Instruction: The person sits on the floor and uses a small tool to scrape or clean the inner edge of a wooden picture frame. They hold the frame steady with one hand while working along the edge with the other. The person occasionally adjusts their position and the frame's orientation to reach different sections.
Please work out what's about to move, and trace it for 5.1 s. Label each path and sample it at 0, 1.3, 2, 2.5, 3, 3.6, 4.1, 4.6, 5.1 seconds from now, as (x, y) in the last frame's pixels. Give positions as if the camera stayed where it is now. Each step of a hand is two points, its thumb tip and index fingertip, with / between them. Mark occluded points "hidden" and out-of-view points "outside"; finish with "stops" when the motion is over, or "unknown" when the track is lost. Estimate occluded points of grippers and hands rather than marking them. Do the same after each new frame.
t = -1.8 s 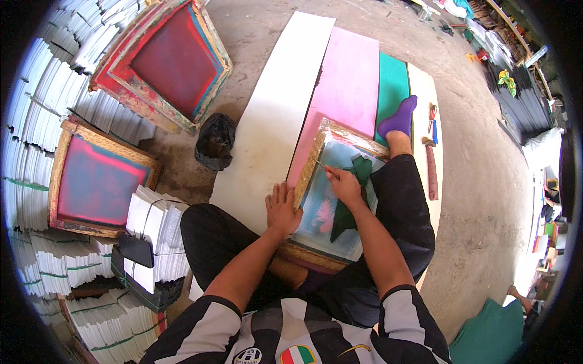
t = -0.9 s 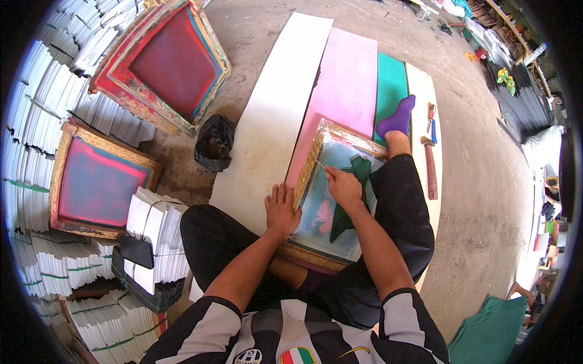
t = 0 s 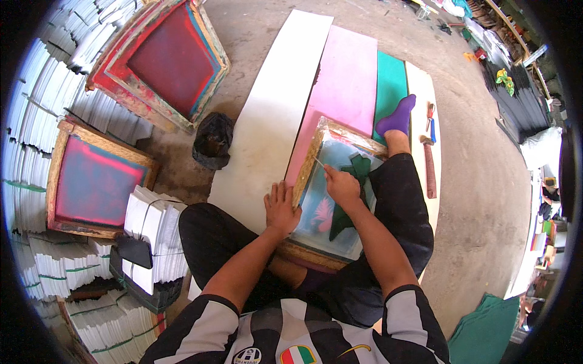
small red-handled screwdriver: (323, 166) (326, 167) (325, 166) (324, 167) (322, 166) (325, 166) (317, 167) (314, 178) (323, 189)
right hand: (328, 176)/(328, 169) (328, 172)/(328, 166) (329, 176)/(328, 167) (328, 176)/(328, 167) (325, 177)/(326, 168) (327, 171)/(327, 164) (319, 171)/(317, 168) (313, 185)/(315, 180) (324, 198)/(324, 192)

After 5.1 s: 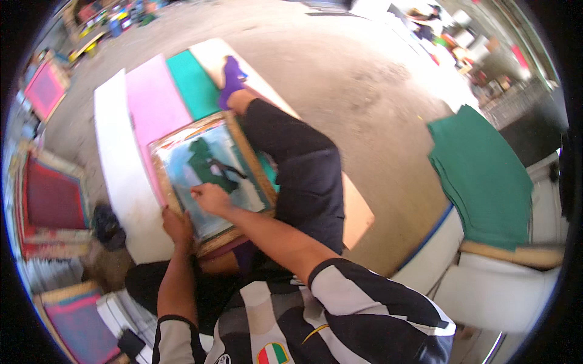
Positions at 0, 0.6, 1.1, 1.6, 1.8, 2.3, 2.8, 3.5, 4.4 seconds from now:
small red-handled screwdriver: (189, 188) (186, 176) stops
right hand: (195, 193)/(194, 189) (192, 182)/(188, 176) (190, 181)/(186, 176) (191, 178)/(187, 173) (190, 177)/(186, 173) (192, 174)/(190, 172) (191, 178)/(188, 174) stops

